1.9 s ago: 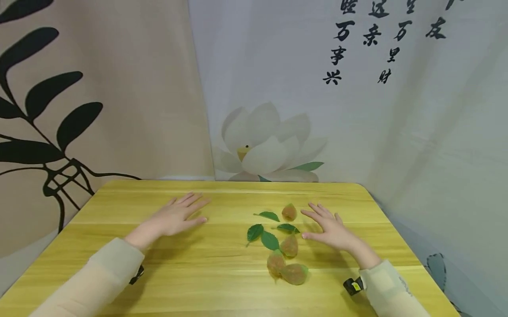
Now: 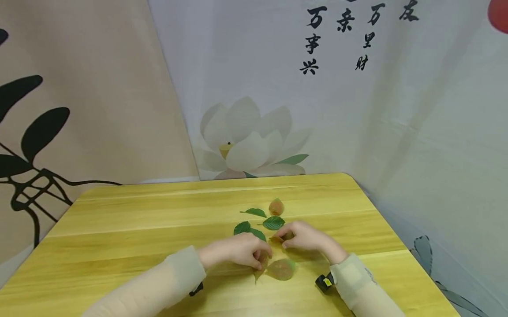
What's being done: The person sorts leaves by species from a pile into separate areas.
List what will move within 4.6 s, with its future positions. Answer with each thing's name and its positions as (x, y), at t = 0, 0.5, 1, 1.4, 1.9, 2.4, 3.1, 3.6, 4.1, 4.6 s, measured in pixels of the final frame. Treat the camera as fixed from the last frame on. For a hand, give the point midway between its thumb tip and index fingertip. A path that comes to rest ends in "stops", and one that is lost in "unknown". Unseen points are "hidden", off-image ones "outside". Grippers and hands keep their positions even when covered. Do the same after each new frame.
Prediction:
reddish-orange leaf: (261, 262) (250, 254) (249, 236) (248, 223) (239, 216) (207, 208) (155, 205) (136, 208) (127, 221) (129, 219)
reddish-orange leaf: (279, 240) (276, 234) (276, 225) (280, 235) stops
left hand: (263, 263) (254, 250) (253, 240) (246, 230) (234, 217) (201, 202) (149, 199) (131, 202) (122, 216) (123, 218)
right hand: (274, 242) (276, 238) (272, 219) (273, 228) stops

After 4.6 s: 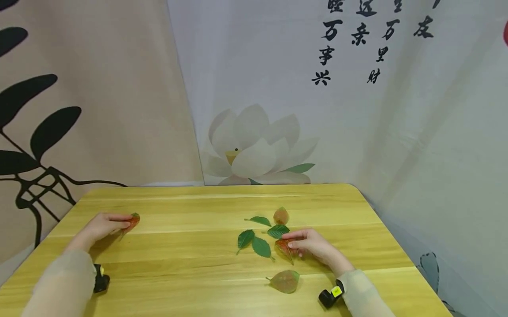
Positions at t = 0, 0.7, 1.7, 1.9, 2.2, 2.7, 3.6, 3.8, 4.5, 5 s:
reddish-orange leaf: (285, 247) (286, 246) (237, 219) (219, 212) (197, 213) (166, 214) (154, 222) (153, 222) (153, 222) (148, 220)
right hand: (280, 240) (279, 240) (230, 215) (213, 209) (191, 208) (160, 209) (146, 220) (146, 222) (146, 222) (143, 217)

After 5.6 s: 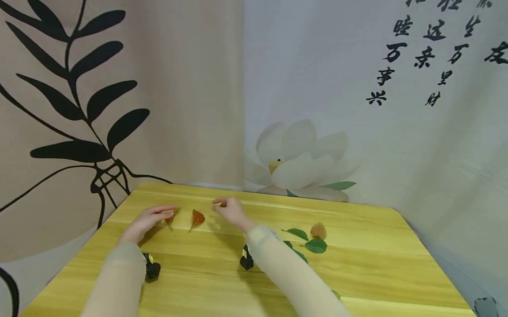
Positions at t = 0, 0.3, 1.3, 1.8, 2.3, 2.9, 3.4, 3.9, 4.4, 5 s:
large reddish leaf with green tip: (336, 295) (336, 295) (336, 295) (338, 299) (338, 300) (335, 289) (326, 272) (327, 261) (316, 254) (294, 240)
small reddish-orange leaf: (318, 232) (318, 232) (318, 232) (320, 231) (329, 233) (331, 232) (334, 232) (334, 237) stops
left hand: (171, 210) (166, 204) (286, 244) (331, 304) (332, 309) (324, 293) (315, 274) (313, 262) (309, 250) (289, 231)
right hand: (208, 205) (232, 199) (311, 221) (312, 229) (317, 230) (323, 224) (330, 226) (330, 231) stops

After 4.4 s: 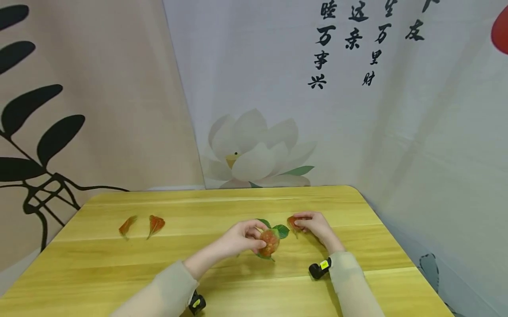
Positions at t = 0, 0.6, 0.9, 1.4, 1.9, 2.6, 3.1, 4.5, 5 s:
large reddish leaf with green tip: (268, 242) (247, 231) (229, 220) (196, 208) (179, 210) (178, 221) (179, 223) (178, 225) (176, 232)
small reddish-orange leaf: (294, 223) (295, 223) (294, 222) (294, 224) (294, 224) (293, 224) (294, 224) (268, 210) (233, 216)
left hand: (263, 239) (243, 223) (226, 214) (193, 202) (176, 204) (175, 215) (175, 219) (176, 223) (174, 230)
right hand: (289, 218) (290, 219) (290, 219) (290, 218) (289, 219) (289, 220) (289, 220) (263, 205) (227, 210)

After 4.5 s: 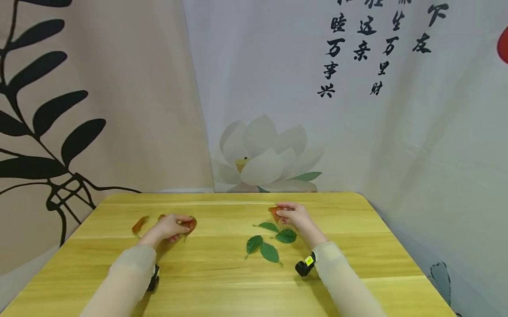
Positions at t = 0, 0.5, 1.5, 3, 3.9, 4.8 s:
small reddish-orange leaf: (277, 213) (244, 218) (205, 229) (202, 230) hidden (206, 227)
left hand: (187, 224) (186, 231) (185, 230) (182, 224) (230, 223) (257, 245)
right hand: (272, 208) (237, 212) (200, 226) (202, 220) (264, 221) (291, 234)

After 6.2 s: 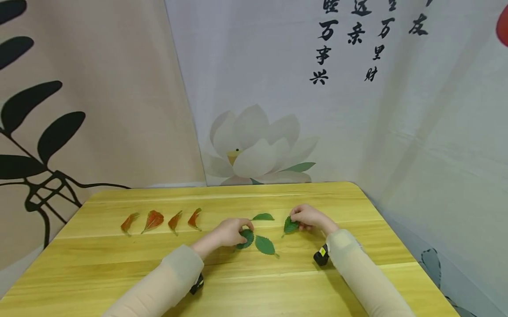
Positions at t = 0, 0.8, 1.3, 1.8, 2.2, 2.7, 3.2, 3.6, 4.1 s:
round dark green leaf: (246, 238) (247, 237) (245, 231) (215, 239) (179, 252) (164, 250) stops
veined dark green leaf: (291, 225) (287, 227) (288, 228) (288, 227) (287, 227) (287, 226) (286, 226) (286, 224) (275, 217)
left hand: (246, 236) (246, 236) (244, 228) (215, 234) (181, 247) (164, 248) stops
right hand: (285, 219) (282, 221) (282, 222) (282, 222) (282, 222) (281, 222) (281, 222) (280, 220) (269, 214)

